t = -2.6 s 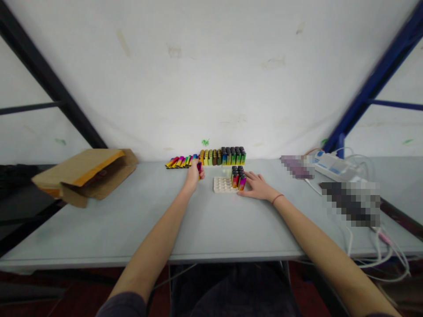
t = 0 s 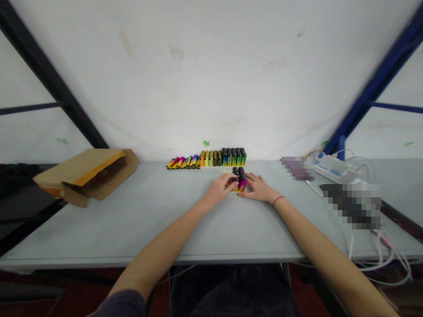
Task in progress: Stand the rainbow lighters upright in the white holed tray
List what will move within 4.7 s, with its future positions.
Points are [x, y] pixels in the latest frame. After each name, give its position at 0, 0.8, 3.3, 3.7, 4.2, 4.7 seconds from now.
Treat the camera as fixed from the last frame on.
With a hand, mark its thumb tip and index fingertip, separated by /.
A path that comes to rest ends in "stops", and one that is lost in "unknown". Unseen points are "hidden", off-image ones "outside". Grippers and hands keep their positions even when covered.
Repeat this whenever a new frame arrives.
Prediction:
magenta rainbow lighter: hidden hidden [176, 171] [201, 184] [205, 179] [212, 163]
blue rainbow lighter: hidden hidden [155, 171] [178, 182] stops
red rainbow lighter: hidden hidden [170, 166] [193, 175] hidden hidden
left hand: [237, 183]/[236, 179] [191, 166]/[193, 163] [174, 175]/[173, 172] [200, 186]/[200, 180] [209, 182]/[204, 180] [209, 157]/[211, 166]

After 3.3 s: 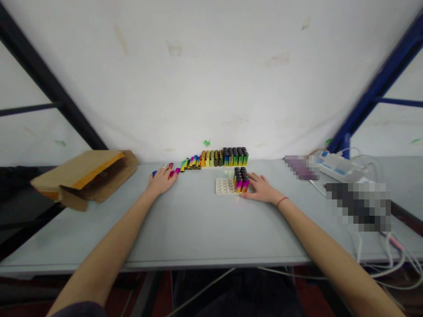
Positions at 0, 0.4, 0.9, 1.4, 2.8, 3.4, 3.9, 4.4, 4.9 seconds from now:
magenta rainbow lighter: [176, 173] [202, 185] [206, 180] [212, 163] [204, 177] [202, 176] [216, 168] [229, 173] [230, 175]
blue rainbow lighter: [155, 173] [178, 185] stops
red rainbow lighter: [170, 167] [194, 176] hidden hidden hidden hidden [195, 177] stops
left hand: [174, 177]/[173, 173] [201, 187]/[200, 181] [210, 184]/[205, 181] [210, 158]/[212, 167] [203, 171]/[205, 180] [199, 170]/[204, 178] [217, 164]/[219, 167] [231, 173]/[232, 168] [211, 176]/[210, 175]

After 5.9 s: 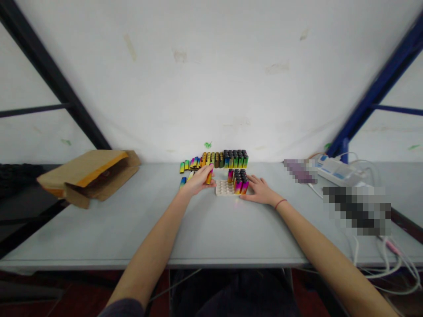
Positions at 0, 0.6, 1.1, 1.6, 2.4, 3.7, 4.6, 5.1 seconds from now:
magenta rainbow lighter: [210, 176] [213, 173] [207, 173] [209, 174] [227, 177] [231, 179] stops
left hand: [216, 164]/[212, 170] [210, 155]/[217, 169] [205, 163]/[207, 175] [206, 164]/[209, 176] [229, 174]/[229, 172] unknown

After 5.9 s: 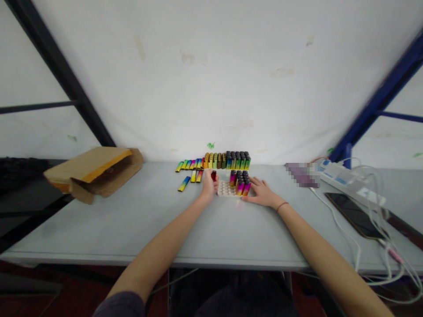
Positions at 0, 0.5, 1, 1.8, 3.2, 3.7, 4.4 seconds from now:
red rainbow lighter: [213, 176] [209, 176] [219, 177] [232, 180] stops
blue rainbow lighter: [184, 183] [184, 183] [184, 183] [184, 183] [189, 163] [209, 174] [210, 173]
left hand: [211, 167]/[215, 179] [205, 167]/[210, 177] [218, 166]/[219, 171] [233, 180]/[234, 176] [194, 166]/[193, 167] [209, 162]/[213, 169] [210, 166]/[212, 170]

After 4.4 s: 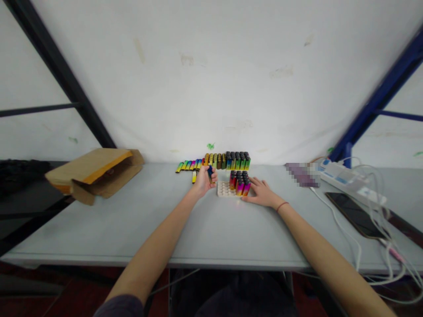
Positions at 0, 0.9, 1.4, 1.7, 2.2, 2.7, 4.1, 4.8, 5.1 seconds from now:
blue rainbow lighter: [210, 173] [212, 176] [228, 179] [233, 180] stops
gold rainbow lighter: [194, 177] [194, 177] [194, 177] [194, 177] [194, 177] [193, 174] [209, 174] [211, 178] [211, 177]
left hand: [210, 167]/[212, 171] [209, 164]/[214, 171] [230, 177]/[230, 174] [233, 183]/[233, 177] [228, 180]/[231, 174] [194, 177]/[192, 176] [208, 163]/[214, 168] [212, 165]/[216, 173] [214, 167]/[214, 172]

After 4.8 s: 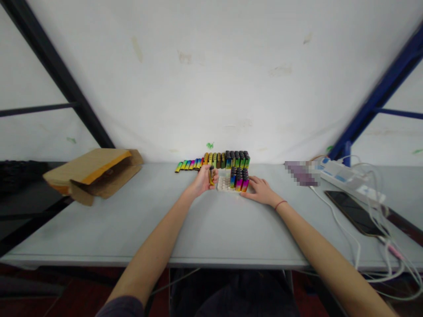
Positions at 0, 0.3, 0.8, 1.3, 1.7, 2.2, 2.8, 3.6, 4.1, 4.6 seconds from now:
gold rainbow lighter: [211, 177] [211, 177] [209, 174] [205, 173] [225, 173] [231, 180] [235, 182] stops
red rainbow lighter: [199, 176] [199, 176] [199, 176] [199, 176] [199, 176] [199, 176] [199, 176] [201, 176] [206, 167] [209, 177]
left hand: [211, 165]/[215, 173] [213, 166]/[213, 172] [209, 162]/[210, 169] [202, 161]/[206, 167] [227, 173]/[227, 172] [233, 179]/[234, 175] [235, 180]/[235, 175] [200, 178]/[200, 177] [216, 169]/[210, 168] [212, 163]/[212, 166]

